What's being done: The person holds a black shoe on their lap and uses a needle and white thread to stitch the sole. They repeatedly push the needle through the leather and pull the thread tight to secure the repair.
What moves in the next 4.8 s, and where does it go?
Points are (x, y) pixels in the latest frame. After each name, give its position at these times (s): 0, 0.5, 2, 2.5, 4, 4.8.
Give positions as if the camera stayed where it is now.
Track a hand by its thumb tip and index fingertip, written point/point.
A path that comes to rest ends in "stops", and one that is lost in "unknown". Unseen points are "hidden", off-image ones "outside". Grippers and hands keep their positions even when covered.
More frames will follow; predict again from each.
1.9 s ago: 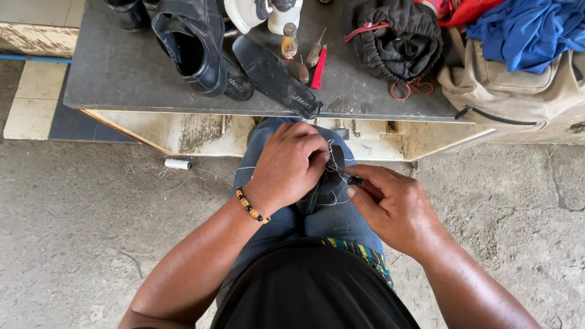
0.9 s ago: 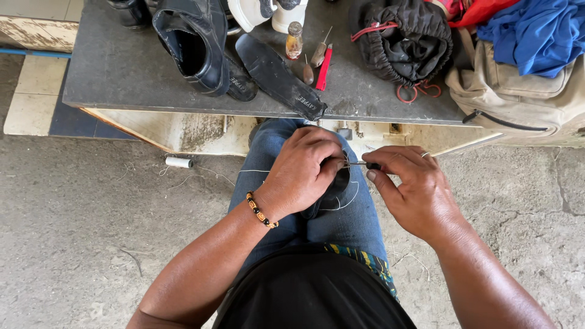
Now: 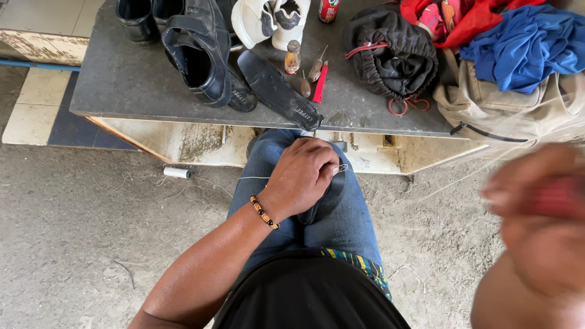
black leather shoe: (331, 193) (330, 193) (319, 184) (319, 184) (321, 203) (323, 187)
red-handled stitching awl: (553, 198) (368, 183) hidden hidden (360, 239) (368, 221)
white thread: (411, 196) (347, 205) (354, 173) (348, 174) (242, 191) (242, 191)
left hand: (330, 164)/(333, 168) (336, 168)/(336, 167) (280, 184)/(264, 195) (266, 188)/(254, 205) (311, 205)/(312, 209) (307, 204)/(300, 180)
right hand: (584, 255)/(530, 188) (349, 183)/(348, 184) (339, 192)/(371, 194) (337, 191)/(367, 196) (352, 207)/(336, 188) (345, 234)/(347, 180)

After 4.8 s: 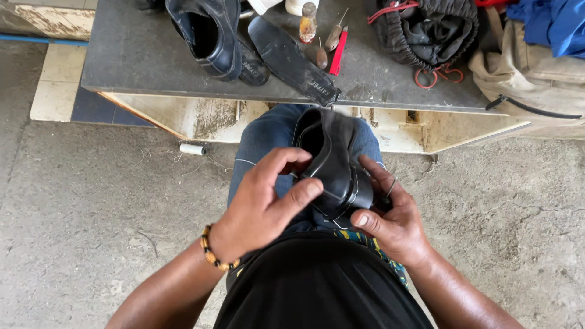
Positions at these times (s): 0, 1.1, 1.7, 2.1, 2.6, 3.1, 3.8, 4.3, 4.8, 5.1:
black leather shoe: (335, 166) (341, 148) (331, 180) (325, 178) (335, 179) (322, 169) (323, 156) (335, 164) (332, 146) (326, 138)
red-handled stitching awl: (384, 204) (394, 219) (383, 222) (379, 220) (385, 216) (381, 202) (380, 212) (390, 202) (371, 153) (363, 158)
left hand: (316, 185)/(309, 158) (332, 210)/(334, 207) (345, 204)/(363, 183) (332, 190)/(344, 186) (334, 194)/(350, 174) (321, 189)/(326, 192) (318, 173)/(301, 193) (330, 223)/(344, 185) (335, 130)/(339, 120) (333, 149)/(334, 124)
right hand: (357, 216)/(363, 159) (352, 244)/(375, 170) (382, 194)/(354, 163) (376, 193)/(348, 161) (387, 176)/(345, 156) (353, 220)/(348, 165) (344, 237)/(352, 178) (387, 175)/(363, 144) (366, 98)/(341, 134) (349, 136)/(341, 136)

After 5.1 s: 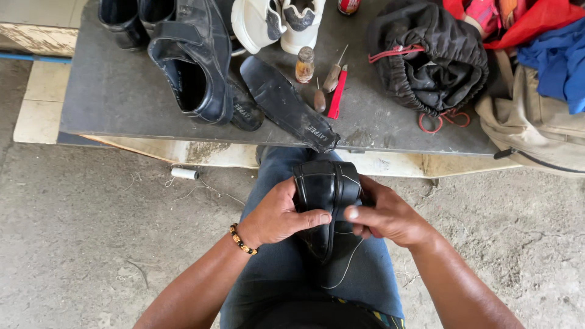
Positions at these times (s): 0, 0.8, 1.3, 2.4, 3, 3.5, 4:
black leather shoe: (324, 199) (323, 198) (333, 212) (330, 218) (331, 218) (333, 220) (338, 217)
red-handled stitching awl: (364, 218) (366, 193) (378, 214) (373, 236) (374, 239) (375, 240) (378, 230)
left hand: (332, 215)/(333, 184) (322, 207)/(316, 188) (335, 229)/(342, 212) (328, 227)/(333, 216) (329, 227)/(335, 217) (331, 229)/(338, 216) (338, 227)/(337, 224)
right hand: (349, 200)/(340, 186) (339, 209)/(340, 177) (348, 237)/(350, 186) (371, 246)/(360, 220) (375, 244)/(360, 222) (381, 242)/(361, 222) (381, 229)/(365, 218)

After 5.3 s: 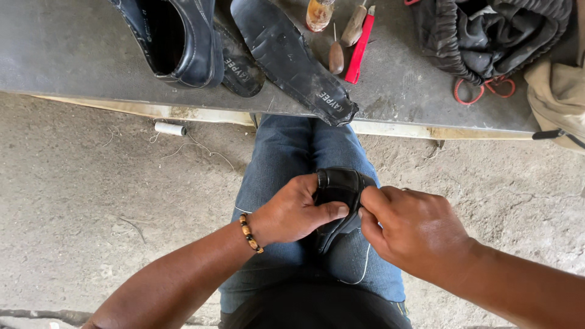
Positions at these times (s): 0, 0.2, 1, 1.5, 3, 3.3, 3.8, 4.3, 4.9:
black leather shoe: (340, 197) (338, 212) (340, 208) (345, 210) (338, 216) stops
red-handled stitching awl: (381, 221) (379, 221) (401, 207) (386, 204) (424, 222) (403, 212) (400, 212) (397, 216) (397, 223)
white thread: (367, 260) (367, 260) (310, 189) (379, 257) (387, 202) (377, 204) (378, 208) (378, 212) (380, 220)
left hand: (348, 208)/(341, 207) (320, 225)/(320, 193) (279, 186)/(282, 183) (330, 193)/(336, 203) (268, 164)/(264, 173) (235, 149)/(230, 152) (235, 160)/(239, 159) (250, 169)/(253, 157) (272, 179)/(277, 162)
right hand: (367, 211)/(380, 212) (372, 230)/(377, 211) (387, 218)/(392, 191) (377, 215)/(394, 196) (419, 201)/(409, 201) (393, 214)/(389, 201) (396, 216)/(391, 202) (394, 220)/(388, 206) (391, 224)/(384, 211)

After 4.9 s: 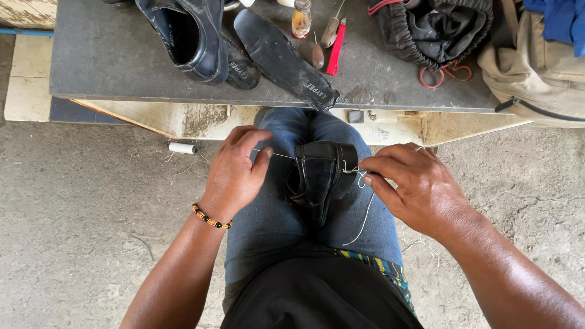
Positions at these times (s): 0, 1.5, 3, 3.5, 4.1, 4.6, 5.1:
black leather shoe: (324, 176) (316, 220) (317, 177) (329, 192) (320, 176) stops
red-handled stitching awl: (373, 174) (484, 225) (369, 191) (382, 189) (396, 195) (471, 253) (467, 223)
white thread: (359, 174) (393, 172) (343, 220) (340, 191) (362, 161) (369, 185) (366, 186)
left hand: (267, 151)/(271, 137) (373, 164)/(369, 165) (364, 298)/(382, 299) (322, 171)/(333, 158) (341, 201)/(333, 201) (284, 166)/(282, 169) (337, 239)/(334, 234)
right hand: (368, 175)/(361, 165) (489, 250)/(453, 195) (340, 185)/(349, 199) (355, 189)/(356, 194) (396, 168)/(387, 176) (484, 255)/(461, 257) (481, 211)/(458, 209)

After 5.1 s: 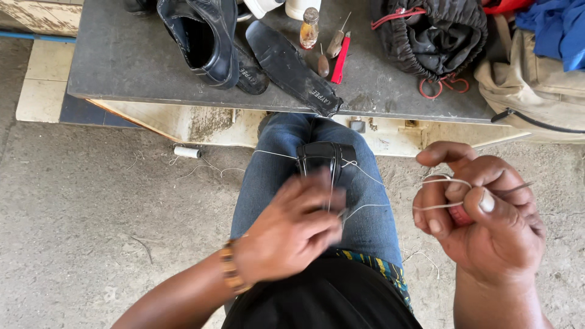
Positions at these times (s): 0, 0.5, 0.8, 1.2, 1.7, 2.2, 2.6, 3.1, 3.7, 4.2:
black leather shoe: (325, 162) (325, 162) (325, 162) (325, 162) (325, 162) (325, 162) (325, 162) (326, 171) (336, 192) (326, 178)
red-handled stitching awl: (464, 210) (403, 187) (379, 187) (408, 196) (403, 192) (399, 189) (397, 187) (377, 170) (387, 211) (366, 235)
white thread: (370, 177) (328, 220) (339, 208) (349, 204) (366, 168) (359, 174) (290, 170) (336, 219) (263, 173) (263, 173)
left hand: (341, 231)/(338, 228) (276, 176)/(284, 166) (290, 172)/(292, 161) (249, 174)/(243, 195) (310, 178)/(307, 171) (276, 176)/(260, 195) (263, 166)/(266, 168) (309, 159)/(311, 172) (339, 190)/(343, 199) (340, 235)/(348, 221)
right hand: (477, 198)/(456, 198) (382, 190)/(388, 163) (354, 182)/(354, 169) (415, 171)/(416, 200) (339, 179)/(378, 175) (339, 178)/(371, 186) (356, 187)/(375, 176) (350, 178)/(352, 139) (388, 178)/(354, 166) (361, 196)/(341, 205)

